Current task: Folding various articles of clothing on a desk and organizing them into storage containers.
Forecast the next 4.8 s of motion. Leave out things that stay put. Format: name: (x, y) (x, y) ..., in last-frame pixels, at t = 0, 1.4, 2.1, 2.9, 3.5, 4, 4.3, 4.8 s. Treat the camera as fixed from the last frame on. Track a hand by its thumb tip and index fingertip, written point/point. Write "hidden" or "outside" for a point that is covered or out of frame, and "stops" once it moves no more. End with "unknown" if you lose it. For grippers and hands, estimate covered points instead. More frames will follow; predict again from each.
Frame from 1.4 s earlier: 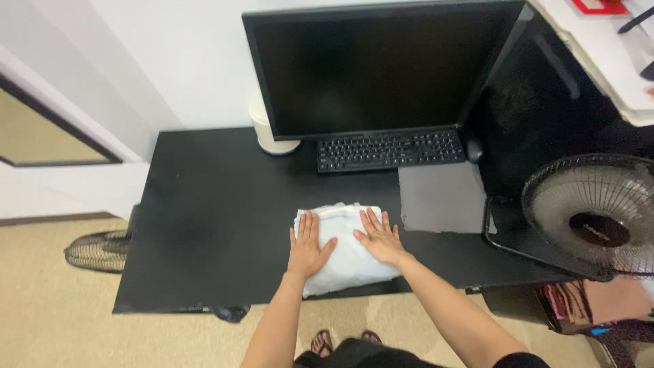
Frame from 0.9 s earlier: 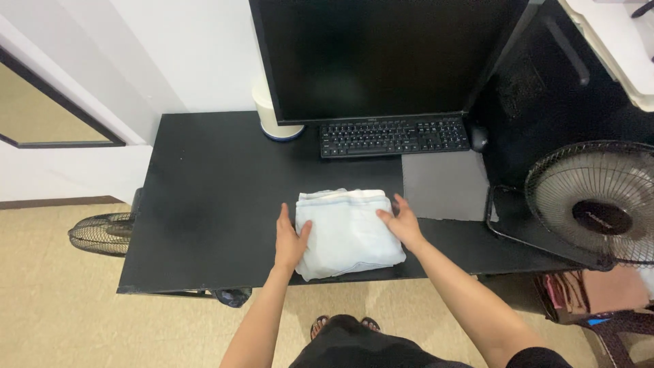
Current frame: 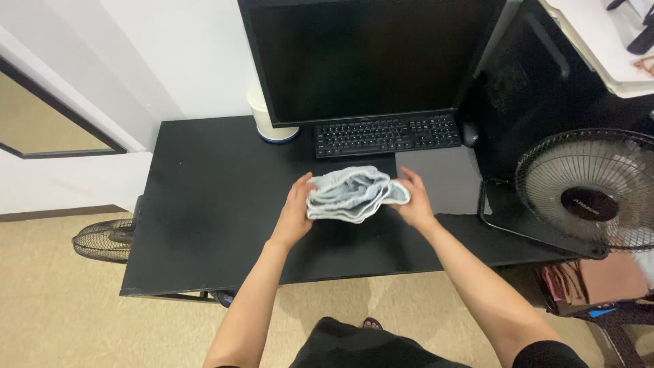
folded light blue denim shorts: (354, 194) (343, 226) (342, 231) (344, 231) (344, 228) stops
left hand: (316, 209)/(316, 186) (324, 228)/(310, 227) (316, 224)/(297, 218) (308, 206)/(291, 190) (319, 219)/(306, 200) (330, 241)/(312, 216) stops
right hand: (387, 204)/(388, 183) (362, 237)/(376, 219) (360, 248)/(383, 221) (362, 250)/(381, 220) (360, 247)/(382, 218) (371, 253)/(380, 236) (376, 272)/(372, 242) (385, 255)/(383, 248)

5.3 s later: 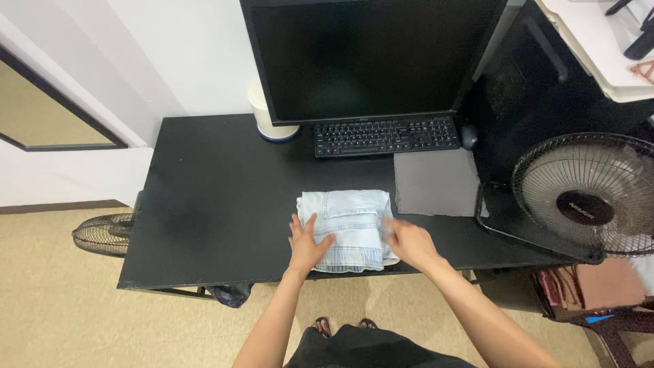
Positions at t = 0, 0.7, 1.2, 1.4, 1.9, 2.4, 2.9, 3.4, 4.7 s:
folded light blue denim shorts: (346, 231) (344, 231) (343, 234) (343, 233) (338, 227) (286, 194) (278, 196) (272, 193) (272, 193)
left hand: (334, 237)/(312, 215) (347, 248)/(332, 220) (318, 250)/(285, 249) (320, 249)/(291, 251) (319, 238)/(305, 233) (265, 205)/(250, 199) (271, 208)/(251, 187) (311, 216)/(298, 193) (323, 248)/(297, 220)
right hand: (392, 243)/(382, 230) (360, 253)/(368, 223) (372, 260)/(400, 234) (372, 260)/(392, 238) (369, 250)/(382, 227) (313, 214)/(323, 191) (313, 226)/(312, 196) (321, 232)/(312, 199) (383, 262)/(377, 239)

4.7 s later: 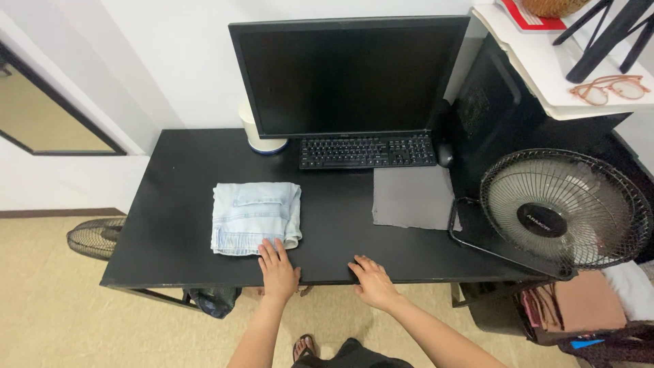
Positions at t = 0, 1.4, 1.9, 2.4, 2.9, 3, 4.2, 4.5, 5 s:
folded light blue denim shorts: (255, 217) (255, 217) (255, 217) (255, 217) (255, 217) (255, 217) (241, 212) (240, 216) (304, 241)
left hand: (299, 270)/(274, 240) (302, 294)/(291, 263) (302, 313)/(294, 276) (300, 311)/(294, 276) (299, 311)/(295, 293) (298, 308)/(295, 291) (255, 256)/(258, 248) (272, 267)/(261, 241) (327, 305)/(318, 274)
right hand: (357, 287)/(353, 263) (348, 287)/(352, 258) (355, 286)/(362, 274) (354, 287)/(358, 276) (353, 290)/(359, 280) (353, 289)/(358, 280) (343, 299)/(343, 283) (345, 295)/(344, 280) (363, 264)/(374, 257)

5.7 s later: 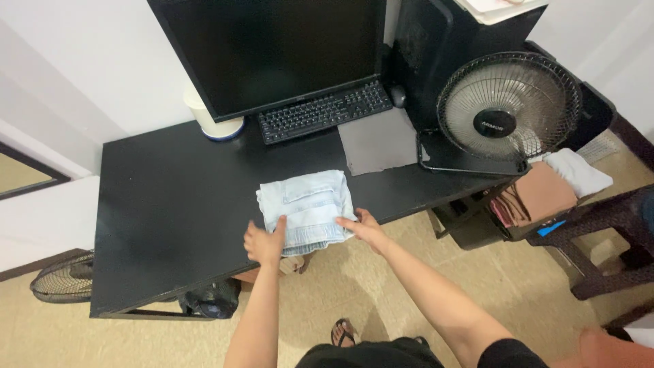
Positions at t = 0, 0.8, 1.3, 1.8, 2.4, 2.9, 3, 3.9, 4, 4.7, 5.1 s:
folded light blue denim shorts: (306, 212) (347, 204) (418, 216) (495, 250) (558, 268) (603, 268) (606, 267) (620, 239) (626, 236) (639, 220) (626, 205)
left hand: (285, 219)/(250, 220) (328, 214)/(315, 209) (394, 221)/(381, 210) (470, 250)/(445, 231) (522, 259)/(502, 245) (558, 247)/(538, 238) (564, 246)/(544, 236) (574, 228)/(561, 214) (572, 224)/(562, 210) (605, 204)/(568, 198) (613, 221)/(567, 215)
right hand: (338, 219)/(358, 210) (378, 221)/(385, 211) (462, 230)/(457, 223) (541, 270)/(525, 259) (598, 297)/(591, 288) (635, 300)/(635, 304) (637, 300)/(640, 303) (645, 273)/(629, 271) outside/(646, 262) (643, 250)/(619, 248) (630, 232)/(615, 230)

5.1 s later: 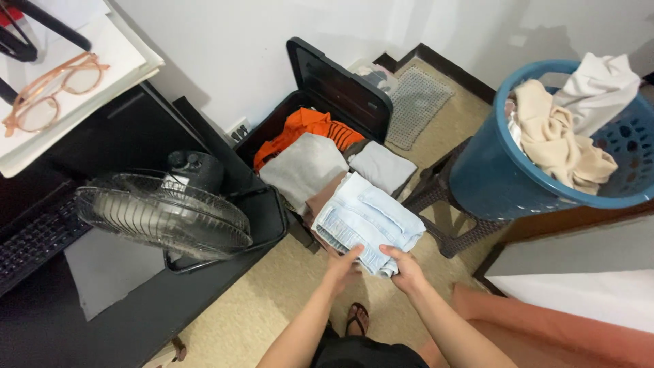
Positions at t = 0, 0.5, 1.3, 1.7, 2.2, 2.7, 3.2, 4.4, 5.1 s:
folded light blue denim shorts: (368, 223) (355, 189) (345, 199) (347, 200) (343, 201) (341, 208) (335, 210) stops
left hand: (361, 245)/(340, 239) (340, 216)/(328, 203) (332, 231)/(320, 219) (333, 231)/(317, 220) (336, 237)/(311, 224) (353, 245)/(337, 229) (378, 249)/(368, 231) (439, 233)/(436, 220) (505, 213)/(506, 202)
right hand: (382, 246)/(381, 239) (361, 218)/(361, 213) (351, 229)/(353, 227) (352, 228)/(359, 225) (352, 230)/(356, 236) (365, 239)/(371, 236) (387, 239)/(382, 236) (454, 231)/(447, 231) (524, 205)/(517, 199)

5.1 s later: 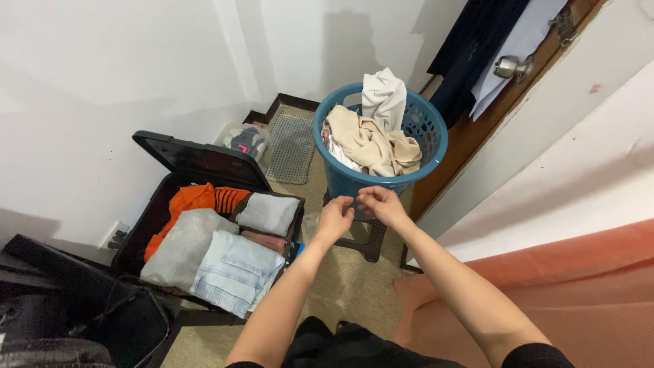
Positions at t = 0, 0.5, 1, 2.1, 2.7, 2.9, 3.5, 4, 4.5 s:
bunch of cream and white clothes: (369, 142) (369, 142) (369, 142) (369, 145) (388, 85) (386, 99) (382, 130) (383, 123) (383, 123)
left hand: (352, 209)/(351, 199) (359, 196)/(363, 176) (348, 174)/(351, 167) (344, 162)/(331, 130) (341, 165)/(331, 130) (340, 164)/(328, 140) (340, 161)/(332, 160) (336, 160)/(328, 152) (335, 158)/(326, 154)
right hand: (362, 196)/(359, 193) (372, 173)/(371, 168) (360, 166)/(348, 138) (365, 153)/(355, 149) (407, 63)/(408, 52) (410, 84)/(408, 73) (371, 124)/(365, 102) (341, 171)/(325, 141) (341, 178)/(342, 171)

